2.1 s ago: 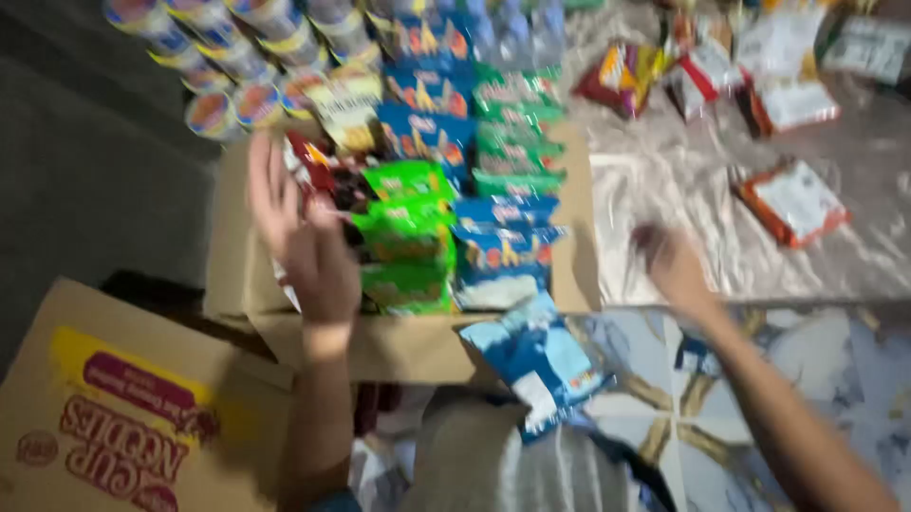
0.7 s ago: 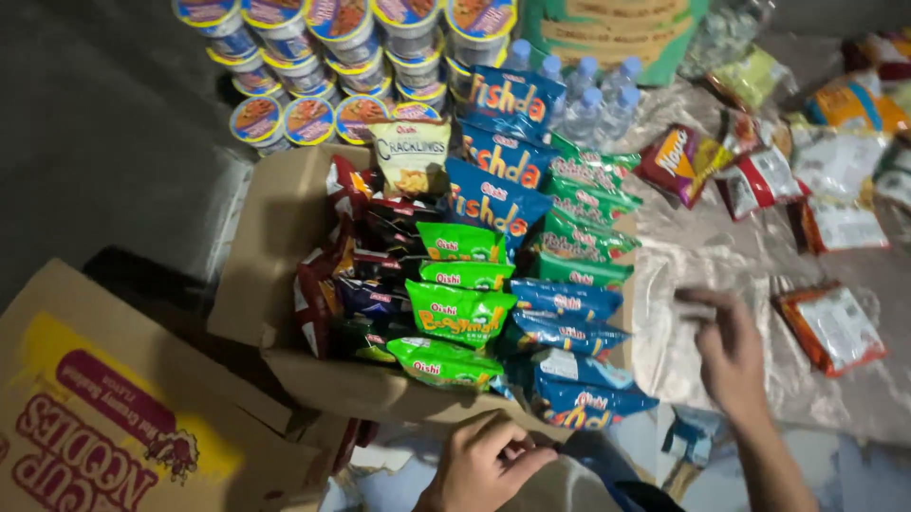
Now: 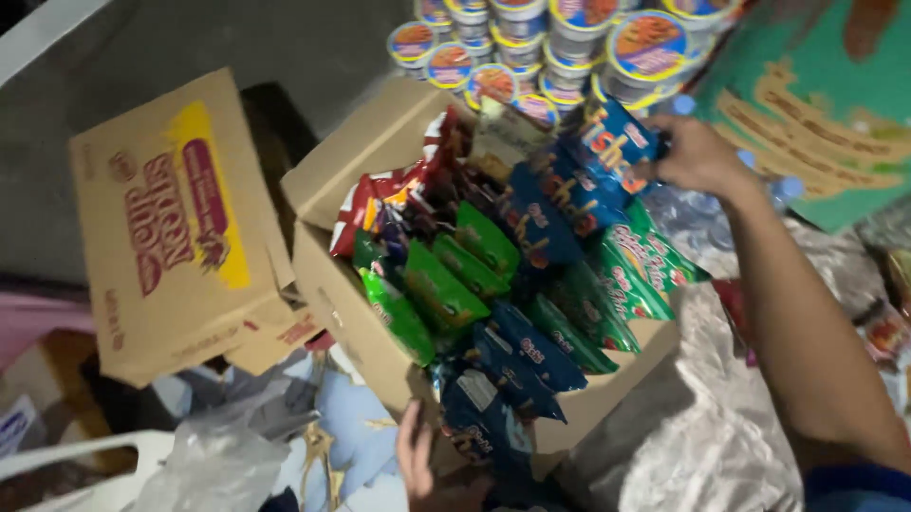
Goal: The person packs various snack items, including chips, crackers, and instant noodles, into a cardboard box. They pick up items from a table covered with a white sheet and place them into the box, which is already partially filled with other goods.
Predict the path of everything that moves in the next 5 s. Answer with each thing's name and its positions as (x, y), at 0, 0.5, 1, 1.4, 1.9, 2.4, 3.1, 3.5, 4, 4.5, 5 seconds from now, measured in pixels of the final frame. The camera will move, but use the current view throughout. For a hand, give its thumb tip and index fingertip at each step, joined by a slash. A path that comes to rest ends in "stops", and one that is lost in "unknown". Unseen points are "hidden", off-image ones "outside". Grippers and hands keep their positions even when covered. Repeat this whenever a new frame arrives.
cream Oishi Cracklings bag: hidden hidden hidden outside outside outside outside (793, 467) (434, 114) (477, 157) (470, 164)
left hand: (442, 441)/(417, 408) (509, 490)/(453, 422) unknown
right hand: (627, 173)/(639, 122) (637, 188)/(659, 131) (824, 226)/(850, 208) outside outside outside outside (825, 441)/(828, 357) (472, 109)/(493, 76) (491, 156)/(492, 116) (506, 143)/(532, 128)

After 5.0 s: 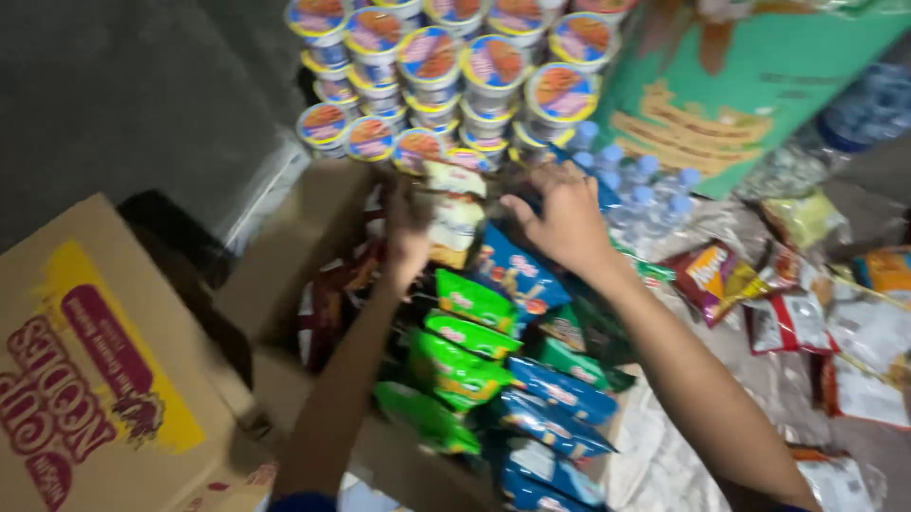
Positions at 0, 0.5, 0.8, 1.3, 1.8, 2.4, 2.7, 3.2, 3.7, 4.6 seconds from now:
cream Oishi Cracklings bag: (453, 228) (432, 210) (419, 198) stops
cream Oishi Cracklings bag: (865, 324) (865, 324) (865, 324) (865, 324) (865, 324) outside outside (710, 239) (388, 194) (390, 222)
orange snack bag with blue stripe: (888, 270) (888, 270) (888, 270) (888, 270) (864, 307) (878, 315) (887, 320) (906, 330) stops
blue Oishi Fishda bag: (581, 178) (544, 183) stops
left hand: (423, 211)/(416, 188) (597, 176)/(600, 161) (812, 281)/(804, 271) (839, 297)/(842, 277) (816, 298)/(821, 275) outside/(910, 263) outside (704, 224)/(690, 180) (373, 178)/(355, 133) (369, 207)/(358, 176)
right hand: (510, 207)/(528, 188) (729, 273)/(726, 263) (861, 307)/(852, 298) outside (893, 344)/(896, 334) outside outside (744, 252)/(796, 198) (409, 192)/(412, 168) (438, 282)/(435, 249)

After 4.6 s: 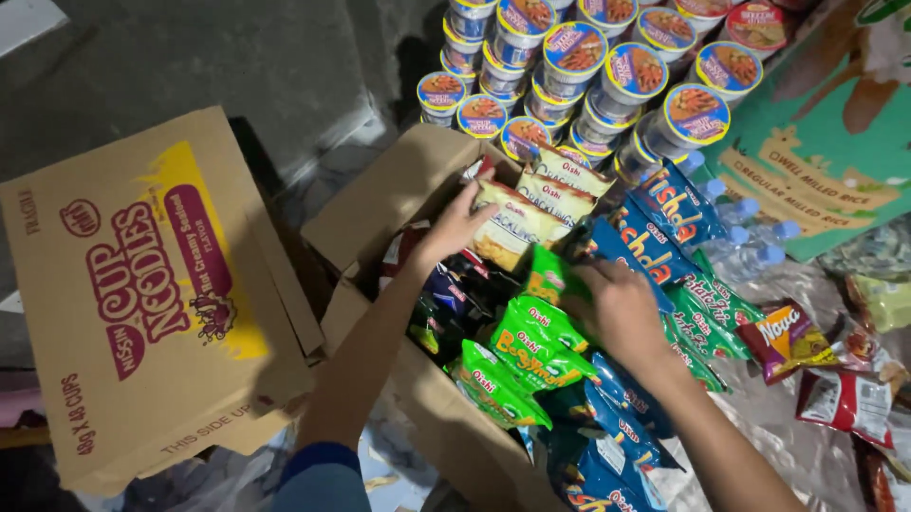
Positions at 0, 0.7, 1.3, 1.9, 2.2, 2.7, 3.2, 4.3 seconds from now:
cream Oishi Cracklings bag: (883, 302) (883, 302) (883, 302) (883, 302) (883, 302) (825, 330) (868, 331) outside
left hand: (498, 208)/(493, 175) (501, 194)/(492, 175) (891, 283)/(908, 248) (900, 379)/(889, 369) (880, 351)/(863, 316) (824, 344)/(793, 309) (849, 346)/(834, 336) outside
right hand: (568, 306)/(574, 272) (625, 329)/(633, 312) (828, 380)/(839, 369) outside outside (840, 359)/(857, 339) (903, 382)/outside outside

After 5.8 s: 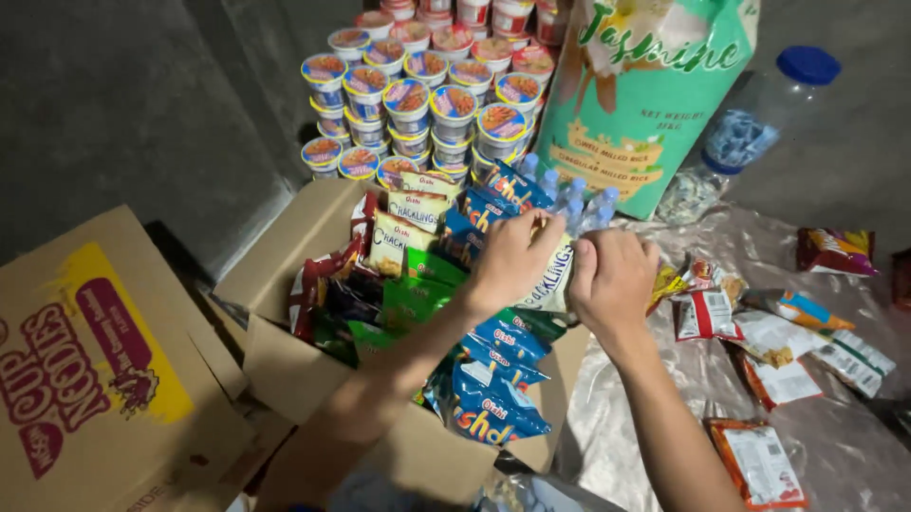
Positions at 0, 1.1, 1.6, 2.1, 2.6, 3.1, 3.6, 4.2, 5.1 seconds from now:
cream Oishi Cracklings bag: (549, 276) (376, 186) (371, 222) (406, 266) (395, 269) (379, 263) (378, 254) stops
orange Oishi prawn crackers bag: (757, 462) (757, 462) (757, 462) (757, 462) (757, 462) (757, 462) (757, 462) (757, 462) (772, 473)
left hand: (561, 216)/(553, 229) (323, 199)/(303, 140) (347, 226)/(333, 161) (391, 277)/(386, 225) (382, 278)/(369, 216) (372, 239)/(332, 177) (646, 434)/(689, 393) outside/(700, 490) (691, 501)/(692, 448)
right hand: (584, 236)/(587, 240) (427, 210)/(429, 207) (386, 224)/(381, 209) (414, 272)/(417, 267) (399, 270)/(400, 262) (436, 278)/(437, 268) (689, 449)/(675, 430) outside (750, 500)/(778, 449)

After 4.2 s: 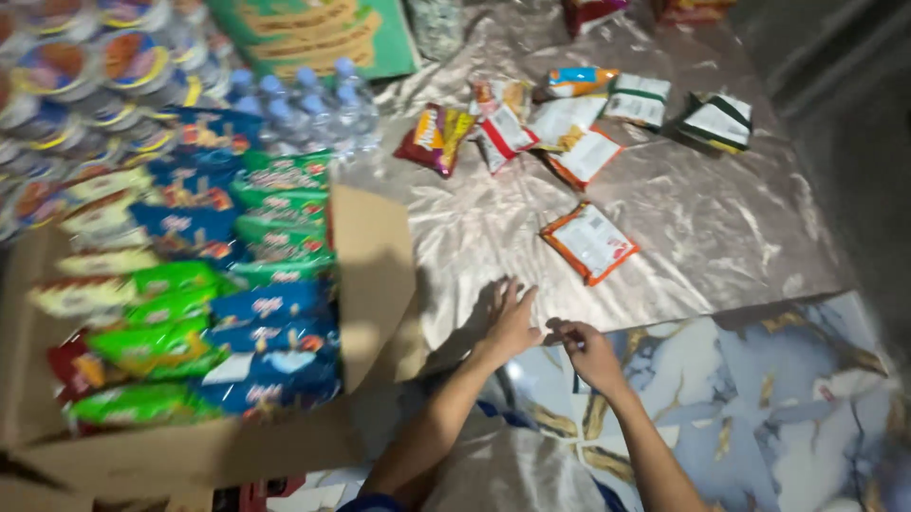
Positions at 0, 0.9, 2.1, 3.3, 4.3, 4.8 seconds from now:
orange Oishi prawn crackers bag: (589, 242) (586, 236) (424, 293) (98, 342) (52, 361) (52, 361)
left hand: (539, 335)/(534, 289) (543, 295)/(528, 254) (377, 319)/(365, 318) (141, 354)/(48, 355) (40, 289)/outside (509, 169)/(506, 156)
right hand: (568, 343)/(562, 333) (575, 269)/(577, 215) (439, 240)/(418, 238) (45, 340)/(43, 324) (261, 250)/(259, 243) (537, 202)/(537, 196)

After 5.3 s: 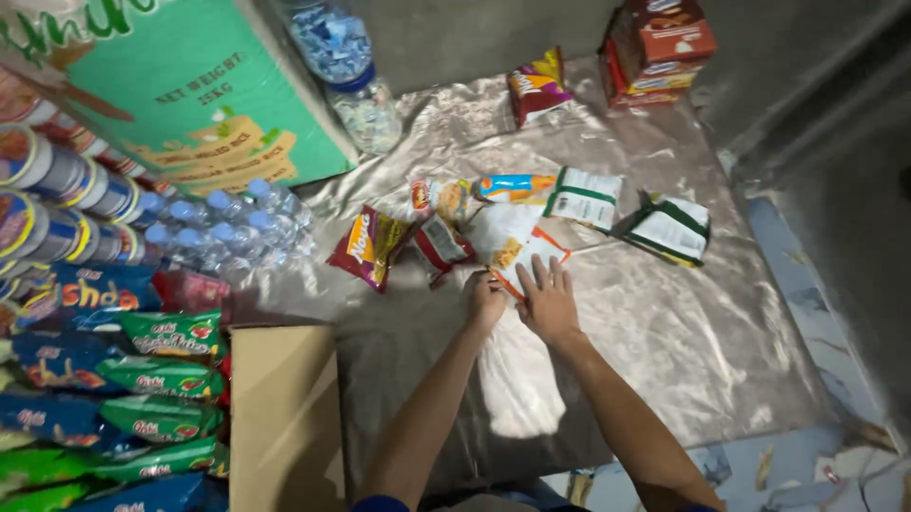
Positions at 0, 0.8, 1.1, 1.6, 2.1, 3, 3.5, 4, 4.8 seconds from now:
orange Oishi prawn crackers bag: (530, 262) (411, 323) outside outside outside outside outside outside outside
left hand: (503, 286)/(500, 274) (364, 330)/(358, 308) outside/(159, 486) outside outside outside outside outside outside
right hand: (521, 307)/(520, 263) (475, 283)/(461, 274) (234, 484)/(189, 392) outside/(104, 478) outside outside outside outside outside

